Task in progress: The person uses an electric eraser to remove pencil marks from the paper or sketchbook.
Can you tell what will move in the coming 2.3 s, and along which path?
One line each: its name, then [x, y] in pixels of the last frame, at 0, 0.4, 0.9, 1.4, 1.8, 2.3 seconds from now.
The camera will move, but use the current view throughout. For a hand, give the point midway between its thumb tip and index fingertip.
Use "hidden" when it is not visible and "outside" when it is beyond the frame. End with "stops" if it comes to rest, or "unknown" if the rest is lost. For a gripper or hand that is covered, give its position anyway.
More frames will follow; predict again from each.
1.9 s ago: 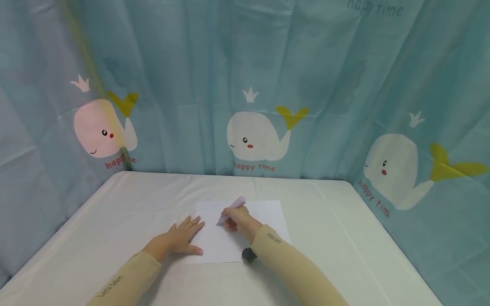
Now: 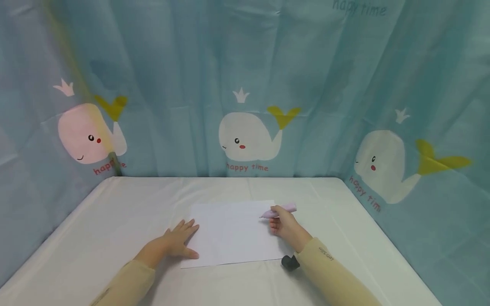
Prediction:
light purple electric eraser: [279, 211] [300, 212] [304, 214] [303, 220] [301, 227] [298, 229]
right hand: [267, 212] [291, 211] [301, 213] [306, 223] [302, 233] [300, 237]

